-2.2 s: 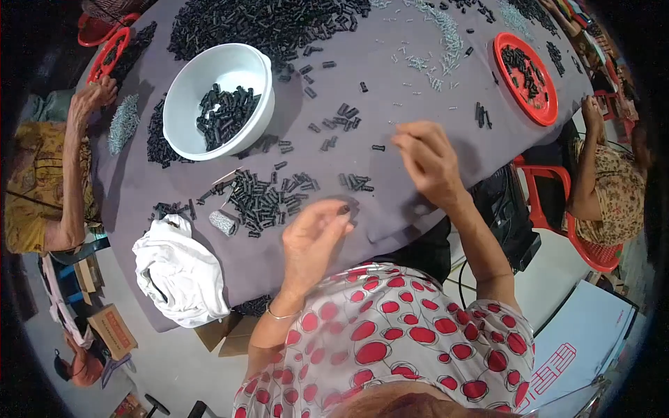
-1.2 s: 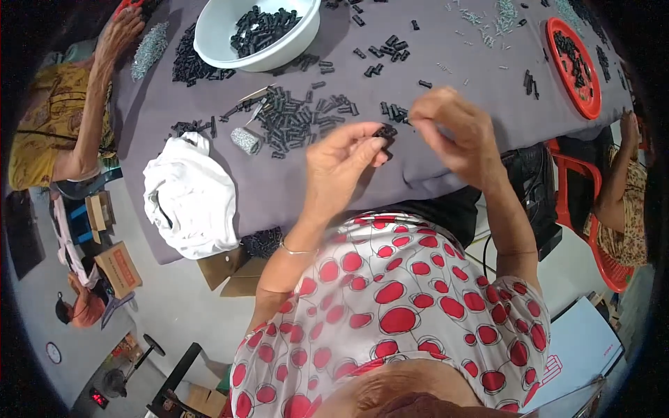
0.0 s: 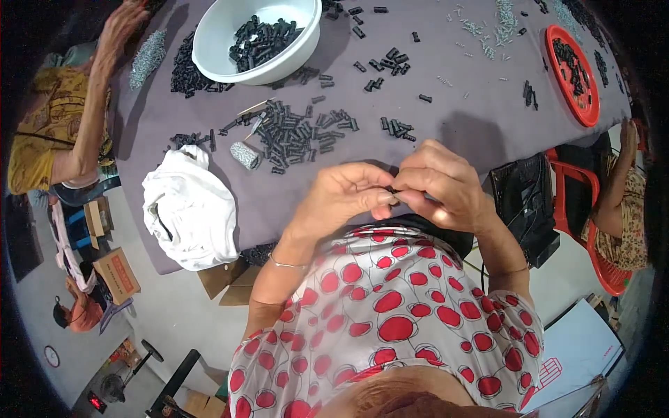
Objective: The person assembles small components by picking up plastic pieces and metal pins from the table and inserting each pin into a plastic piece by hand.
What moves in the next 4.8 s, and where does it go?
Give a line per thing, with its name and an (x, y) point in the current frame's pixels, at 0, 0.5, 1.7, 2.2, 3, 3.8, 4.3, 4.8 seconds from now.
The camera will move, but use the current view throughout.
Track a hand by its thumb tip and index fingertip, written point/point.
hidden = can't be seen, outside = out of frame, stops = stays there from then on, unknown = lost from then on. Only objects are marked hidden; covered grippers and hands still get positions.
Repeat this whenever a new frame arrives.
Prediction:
black plastic tube piece: (391, 191) (377, 172) (379, 162) (388, 166) (384, 165) (383, 144) (390, 144) (390, 152)
tiny black plastic insert: hidden (399, 131) (395, 141) (397, 163) (390, 164) hidden hidden hidden
left hand: (383, 194)/(392, 181) (368, 178)/(375, 169) (371, 167)/(376, 159) (380, 175)/(383, 168) (377, 173)/(381, 168) (372, 150)/(380, 148) (376, 149)/(383, 147) (380, 157)/(386, 157)
right hand: (403, 195)/(398, 180) (404, 146)/(403, 131) (410, 147)/(405, 135) (410, 165)/(410, 157) (402, 166)/(403, 159) (386, 165)/(386, 135) (385, 165)/(394, 130) (386, 170)/(392, 138)

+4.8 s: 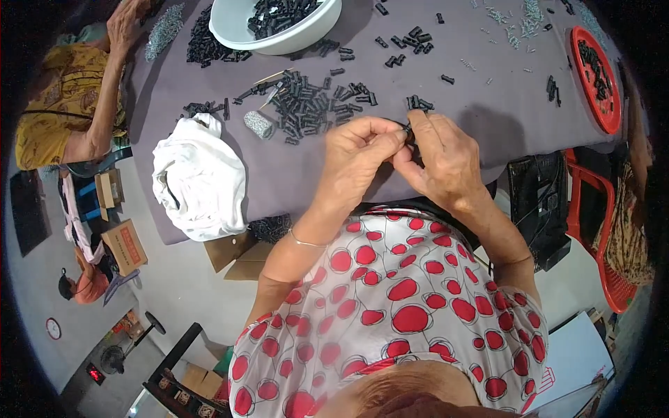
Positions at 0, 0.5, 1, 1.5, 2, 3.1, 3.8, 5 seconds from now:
left hand: (398, 135)/(403, 136) (399, 129)/(404, 137) (400, 128)/(406, 141) (385, 126)/(387, 124) (388, 123)/(396, 130) (321, 66)/(312, 52) (376, 145)/(373, 131) (406, 154)/(405, 142)
right hand: (403, 150)/(411, 117) (404, 147)/(413, 118) (407, 147)/(413, 123) (405, 140)/(413, 132) (402, 141)/(417, 138) (425, 119)/(426, 103) (429, 101)/(426, 82) (412, 65)/(402, 48)

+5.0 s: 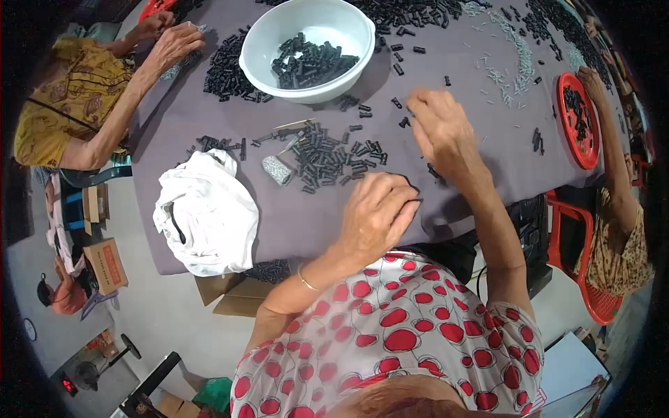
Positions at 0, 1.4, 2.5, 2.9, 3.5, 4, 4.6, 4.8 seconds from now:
black plastic tube piece: hidden (410, 174) (410, 207) (401, 203) (405, 194) (411, 185) (414, 193) (399, 189)
small metal pin: hidden hidden hidden hidden (466, 125) (424, 186) hidden hidden
left hand: (409, 205)/(410, 195) (399, 191)/(398, 177) (395, 198)/(406, 202) (392, 204)/(399, 196) (396, 197)/(403, 191) (400, 188)/(407, 181) (400, 195)/(409, 191) (386, 189)/(399, 189)
right hand: (419, 123)/(412, 107) (416, 181)/(421, 168) (418, 209)/(419, 199) (447, 181)/(449, 172) (473, 131)/(473, 128) (437, 188)/(442, 185) (437, 187)/(439, 178) (446, 162)/(448, 154)

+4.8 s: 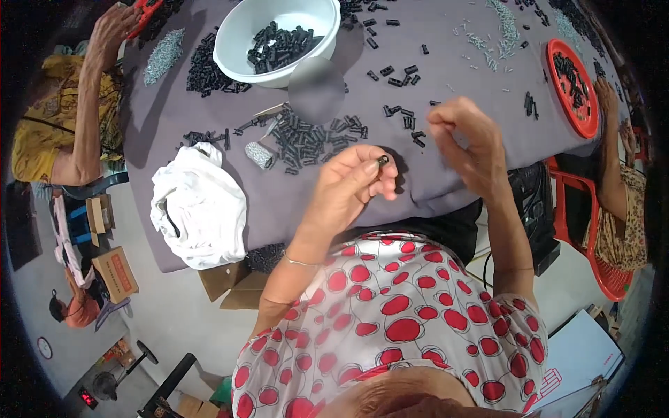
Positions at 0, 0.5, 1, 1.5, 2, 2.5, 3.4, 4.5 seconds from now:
black plastic tube piece: (383, 161) (391, 164) (390, 163) (387, 158) (394, 152) (396, 153) (392, 154) (403, 155)
tiny black plastic insert: hidden hidden (403, 112) (404, 143) (400, 150) (403, 151) (397, 152) hidden
left hand: (369, 162)/(384, 162) (376, 163)/(390, 160) (374, 163)/(389, 160) (373, 160)/(386, 157) (380, 156)/(391, 156) (388, 160)/(394, 155) (387, 161)/(393, 158) (390, 156)/(399, 155)
right hand: (431, 130)/(431, 121) (399, 111)/(396, 104) (406, 114)/(403, 109) (406, 137)/(402, 132) (411, 149)/(405, 139) (412, 153)/(407, 143) (404, 158)/(404, 147) (400, 167)/(404, 146)

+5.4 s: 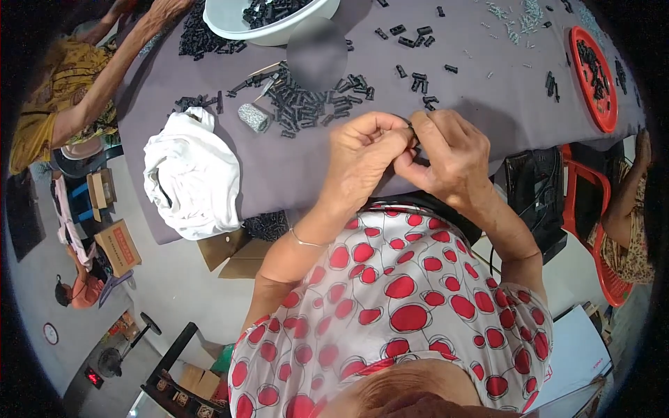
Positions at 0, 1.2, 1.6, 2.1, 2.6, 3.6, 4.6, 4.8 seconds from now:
black plastic tube piece: (413, 136) (408, 140) (291, 18) hidden hidden hidden hidden hidden
black plastic tube piece: hidden (427, 30) (429, 31) (419, 69) (416, 119) (399, 120) (415, 132) (412, 127)
left hand: (404, 131)/(408, 134) (395, 136)/(405, 140) (292, 36)/(282, 29) (357, 71)/(352, 59) (381, 113)/(385, 111) (378, 117)/(393, 113) (397, 129)/(411, 123) (403, 130)/(414, 123)
right hand: (409, 149)/(416, 122) (411, 145)/(415, 119) (430, 54)/(430, 46) (427, 82)/(428, 70) (432, 122)/(434, 109) (425, 125)/(428, 117) (432, 139)/(431, 124) (434, 140)/(430, 123)

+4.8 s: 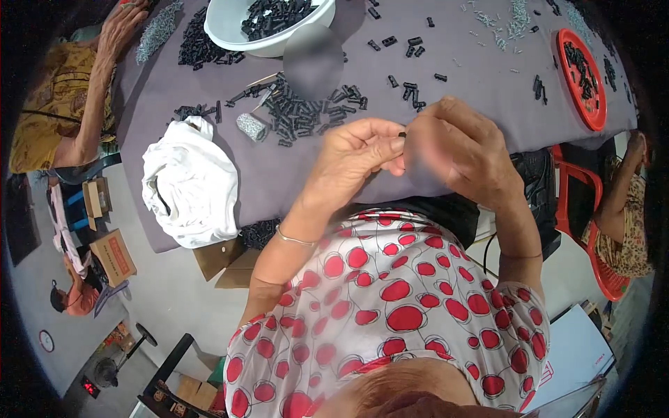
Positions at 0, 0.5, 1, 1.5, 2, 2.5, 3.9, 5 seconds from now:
black plastic tube piece: (402, 135) (400, 129) (399, 133) (399, 134) (398, 148) (388, 139) (393, 131) (392, 137)
small metal pin: hidden (411, 131) (411, 132) (412, 135) (405, 150) hidden hidden hidden
tiny black plastic insert: hidden hidden hidden hidden hidden (414, 95) (402, 128) (401, 137)
left hand: (394, 138)/(404, 132) (380, 131)/(397, 128) (388, 140)/(393, 130) (388, 141)/(393, 131) (389, 151)/(398, 144) (377, 142)/(388, 138) (384, 135)/(390, 131) (389, 141)/(393, 137)
right hand: (423, 147)/(419, 131) (420, 135)/(412, 114) (421, 141)/(412, 116) (424, 150)/(409, 117) (413, 160)/(407, 133) (411, 111)/(418, 94) (413, 132)/(416, 121) (413, 136)/(413, 129)

